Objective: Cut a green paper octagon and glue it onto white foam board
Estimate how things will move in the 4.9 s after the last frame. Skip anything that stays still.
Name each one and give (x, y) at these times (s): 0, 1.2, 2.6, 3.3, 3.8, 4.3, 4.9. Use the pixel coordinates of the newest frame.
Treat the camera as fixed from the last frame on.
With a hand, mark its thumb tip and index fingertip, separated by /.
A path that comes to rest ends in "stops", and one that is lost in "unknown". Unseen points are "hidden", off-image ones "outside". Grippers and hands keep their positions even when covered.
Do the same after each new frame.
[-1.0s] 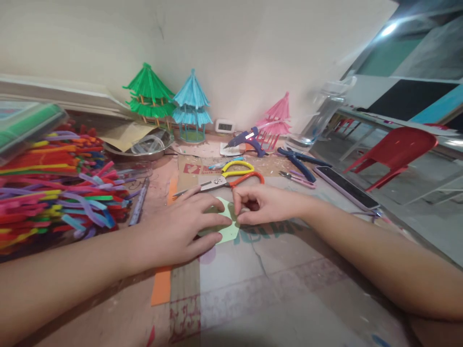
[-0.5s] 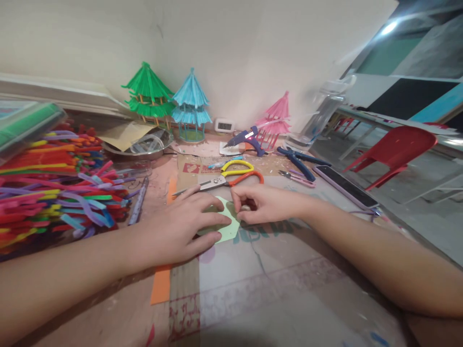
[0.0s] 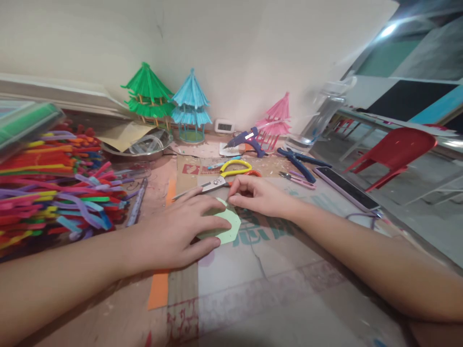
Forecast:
small round metal coin: hidden hidden (233, 182) (225, 203) hidden hidden hidden
left hand: (218, 240)/(229, 232) (218, 240)/(229, 233) (212, 220)/(214, 223) (210, 215)/(223, 205) (208, 214)/(224, 210) (209, 216)/(222, 209) (205, 215)/(219, 208)
right hand: (227, 201)/(232, 199) (226, 208)/(232, 205) (229, 184)/(230, 179) (222, 204)/(218, 202) (216, 216)/(211, 221) (215, 229)/(208, 238) (233, 184)/(226, 186)

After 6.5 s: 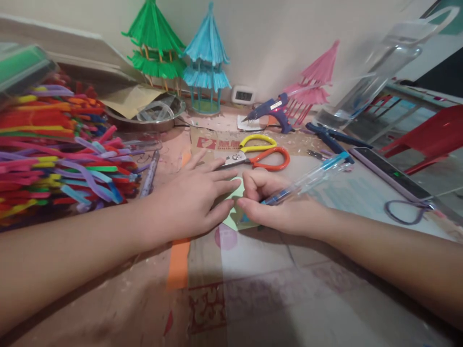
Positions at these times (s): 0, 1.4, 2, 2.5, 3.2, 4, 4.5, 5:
blue ballpoint pen: (300, 185) (297, 176) (277, 169) (171, 136) (151, 163) stops
left hand: (231, 201)/(233, 203) (232, 200)/(240, 191) (226, 202)/(236, 188) (225, 201)/(233, 190) (228, 201)/(235, 180) (224, 213)/(237, 190) (224, 213)/(234, 195) (230, 210)/(237, 189)
right hand: (238, 204)/(258, 205) (242, 185)/(267, 192) (245, 172)/(242, 115) (148, 96)/(170, 80) (253, 165)/(243, 161) (248, 190)/(230, 196) (245, 196)/(232, 206) (250, 184)/(237, 189)

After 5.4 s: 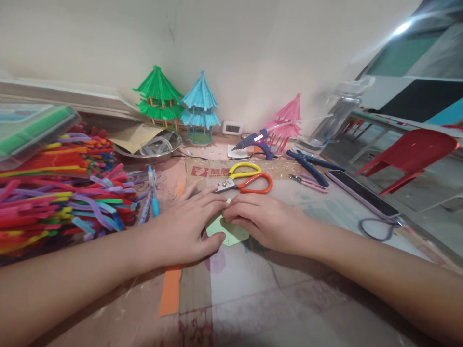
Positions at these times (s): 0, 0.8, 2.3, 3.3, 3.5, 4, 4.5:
light green paper octagon: (228, 227) (226, 224) (235, 239) (236, 240) (235, 237) stops
small round metal coin: hidden hidden hidden hidden (238, 239) (248, 184) (246, 186)
left hand: (219, 235)/(230, 215) (217, 240)/(230, 221) (225, 230)/(233, 229) (224, 231)/(233, 228) (224, 232)/(233, 228) (210, 217)/(226, 211) (213, 222)/(224, 215)
right hand: (233, 219)/(224, 227) (233, 229)/(226, 240) (235, 231)/(232, 239) (238, 226)/(237, 233) (245, 237)/(244, 248) (247, 179)/(249, 180) (244, 182)/(247, 182)

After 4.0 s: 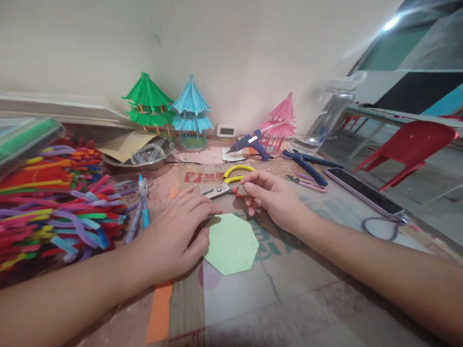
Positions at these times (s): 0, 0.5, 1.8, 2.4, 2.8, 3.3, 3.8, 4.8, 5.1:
small round metal coin: (242, 190) (240, 192) hidden (238, 233) (236, 225) (238, 211) (238, 205) hidden hidden
left hand: (203, 227)/(220, 220) (206, 232)/(219, 224) (216, 245)/(226, 235) (218, 244)/(233, 230) (220, 248)/(227, 228) (223, 247)/(226, 225) (233, 278)/(228, 260) (224, 262)/(228, 250) (224, 262)/(228, 249)
right hand: (240, 185)/(243, 185) (237, 188)/(241, 187) (231, 234)/(228, 242) (244, 231)/(241, 243) (232, 227)/(229, 228) (237, 210)/(233, 207) (237, 200)/(232, 201) (231, 208)/(226, 211) (230, 211)/(225, 218)

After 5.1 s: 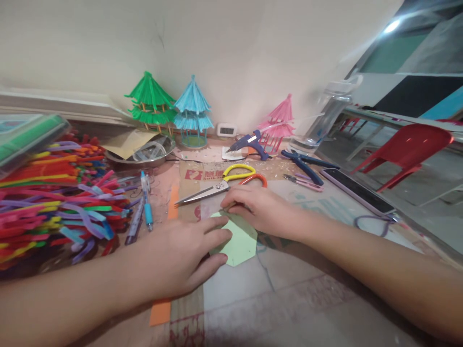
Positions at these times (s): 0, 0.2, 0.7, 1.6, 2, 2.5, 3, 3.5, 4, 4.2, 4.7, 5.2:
left hand: (222, 254)/(226, 243) (222, 254)/(225, 244) (220, 254)/(224, 245) (220, 254)/(224, 245) (221, 255)/(225, 244) (223, 256)/(224, 243) (220, 254)/(218, 245) (220, 255)/(216, 249) stops
right hand: (229, 207)/(224, 213) (229, 206)/(224, 214) (231, 207)/(225, 214) (234, 205)/(227, 211) (233, 205)/(227, 211) (241, 204)/(234, 209) (229, 203)/(221, 205) (232, 205)/(224, 209) stops

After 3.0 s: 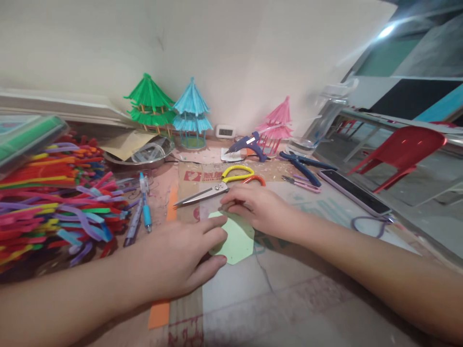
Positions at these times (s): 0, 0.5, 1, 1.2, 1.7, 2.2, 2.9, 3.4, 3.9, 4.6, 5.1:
right hand: (228, 204)/(219, 206) (230, 206)/(222, 210) (232, 207)/(226, 212) (228, 206)/(222, 212) (229, 205)/(223, 209) (231, 205)/(223, 210) (231, 204)/(224, 208) (232, 210)/(227, 217) (242, 211)/(237, 216) (236, 216)/(230, 222) (236, 228)/(229, 236)

